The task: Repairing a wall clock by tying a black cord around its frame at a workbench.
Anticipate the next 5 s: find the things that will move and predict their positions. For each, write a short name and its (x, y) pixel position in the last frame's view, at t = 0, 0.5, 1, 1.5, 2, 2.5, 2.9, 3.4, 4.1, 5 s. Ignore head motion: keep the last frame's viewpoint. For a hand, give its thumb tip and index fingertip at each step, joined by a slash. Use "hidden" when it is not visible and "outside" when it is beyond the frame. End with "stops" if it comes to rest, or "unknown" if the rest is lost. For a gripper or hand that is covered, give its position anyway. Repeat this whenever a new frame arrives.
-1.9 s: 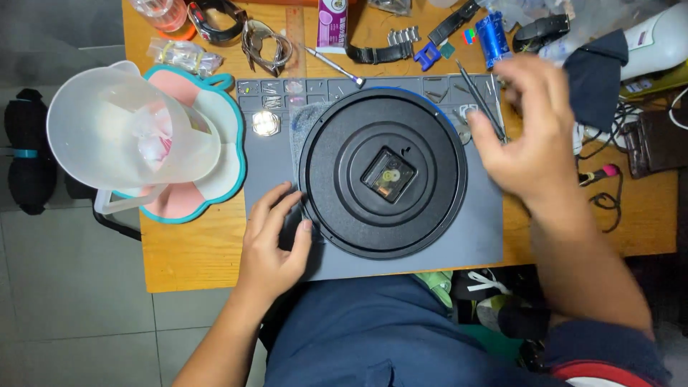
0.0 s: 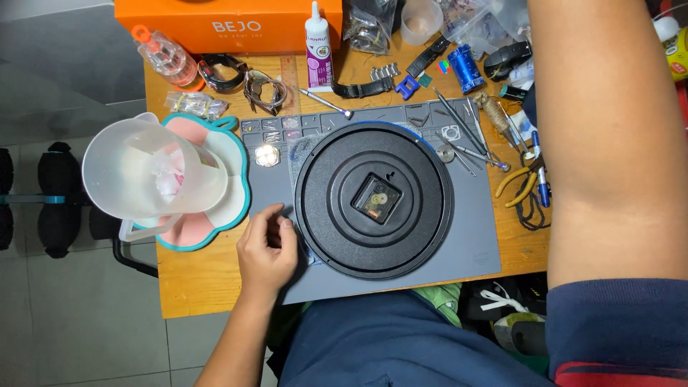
blue-rimmed wall clock: (374, 200) (374, 200) (374, 200) (372, 197) (373, 204) (385, 199) (385, 194) (394, 187) (364, 192) (363, 203)
left hand: (283, 222)/(283, 208) (286, 223)/(286, 211) (282, 222)/(279, 209) (303, 222)/(295, 206) (289, 220)/(291, 202) (300, 229)/(300, 202) (305, 243)/(298, 206) (278, 238)/(280, 194) (276, 216)/(283, 212) (276, 236)/(286, 213)

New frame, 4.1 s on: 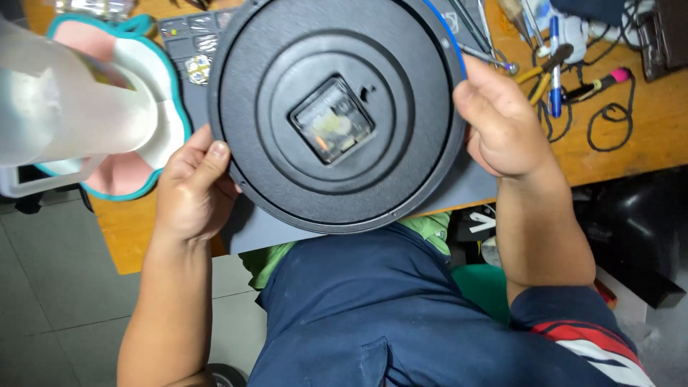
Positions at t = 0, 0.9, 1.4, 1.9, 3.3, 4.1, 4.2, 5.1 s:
blue-rimmed wall clock: (337, 108) (332, 121) (398, 195) (390, 193) (349, 123) stops
left hand: (224, 145)/(236, 140) (222, 170)/(234, 140) (283, 214)/(287, 168) (271, 262)/(276, 195) (378, 211)/(399, 186) (282, 134)/(259, 104) (281, 133)/(260, 103) (254, 131)/(260, 138)
right hand: (457, 86)/(431, 50) (454, 118)/(455, 32) (383, 87)/(375, 89) (463, 135)/(432, 105) (433, 141)/(445, 103) (426, 137)/(428, 110) (424, 136)/(427, 109) (434, 133)/(430, 120)

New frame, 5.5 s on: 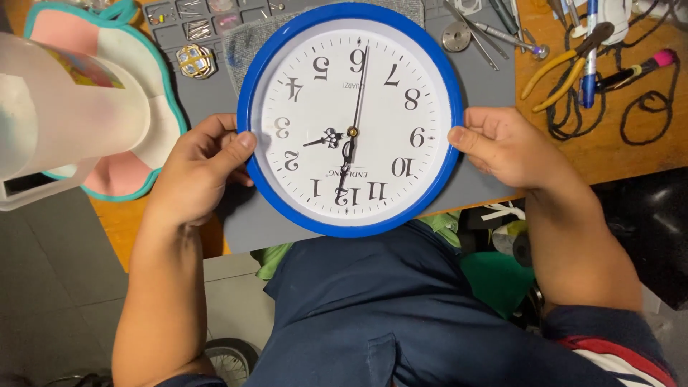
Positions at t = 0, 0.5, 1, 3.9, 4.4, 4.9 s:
blue-rimmed wall clock: (350, 121) (371, 79) (358, 137) (350, 135) stops
black cord: (613, 113) (613, 113) (613, 113) (613, 113) (636, 119) outside
left hand: (250, 137)/(257, 132) (210, 177)/(200, 156) (244, 160)/(241, 133) outside (328, 142)/(327, 98) (447, 252)/(471, 172)
right hand: (452, 132)/(453, 149) (517, 120)/(512, 99) (465, 137)/(479, 89) (563, 159)/(569, 134) outside (611, 244)/(589, 243)

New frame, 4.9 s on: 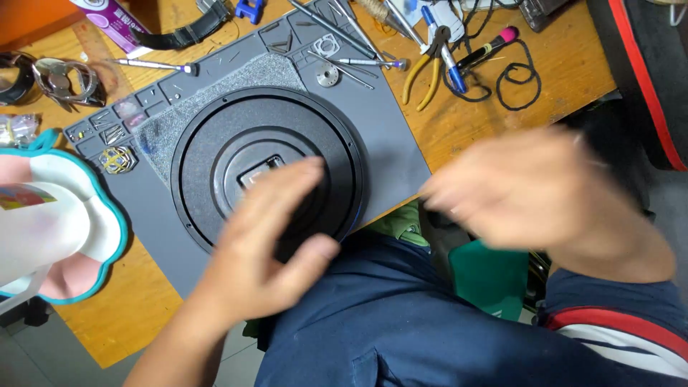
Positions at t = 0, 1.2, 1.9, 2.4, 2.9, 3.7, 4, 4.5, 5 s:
black cord: (505, 91) (315, 187) (275, 251) (185, 131) (434, 109) (450, 102) (447, 104) (454, 105) (360, 132)
left hand: (328, 244)/(319, 175) (217, 261)/(223, 251) (190, 276)/(200, 273) (134, 172)/(140, 163) (145, 187)/(148, 171) (246, 275)/(172, 214) (242, 277)/(170, 210) (234, 270)/(169, 214) (160, 269)/(168, 279)
right hand: (445, 196)/(433, 201) (373, 199)/(368, 152) (331, 223)/(319, 223) (314, 44)/(340, 62) (306, 78)/(314, 79) (366, 173)/(356, 152) (365, 180)/(342, 128) (365, 167)/(362, 128) (404, 123)/(395, 114)

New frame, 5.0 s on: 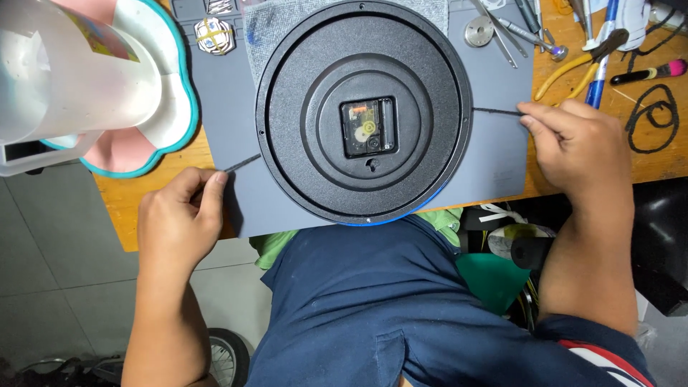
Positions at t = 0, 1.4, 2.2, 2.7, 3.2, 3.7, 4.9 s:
black cord: (497, 111) (538, 130) (516, 145) (579, 122) (616, 115) (584, 112) (537, 125)
left hand: (218, 175)/(221, 187) (333, 160)/(367, 150) (238, 161)/(235, 149) (338, 176)/(324, 114) (354, 196)/(347, 110) (356, 196)/(347, 110) (355, 199)/(339, 109)
right hand: (529, 119)/(522, 105) (531, 141)/(531, 147) (602, 140)/(638, 148) unknown

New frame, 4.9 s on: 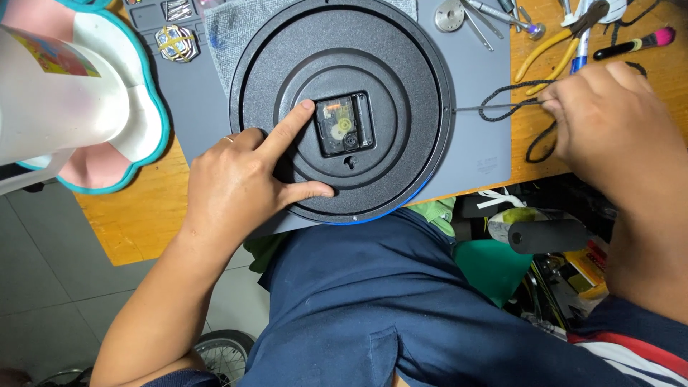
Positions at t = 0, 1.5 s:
black cord: (516, 105) (432, 117)
left hand: (331, 197)/(305, 105) (203, 169)/(166, 92)
right hand: (557, 100)/(558, 104) (490, 45)/(465, 43)

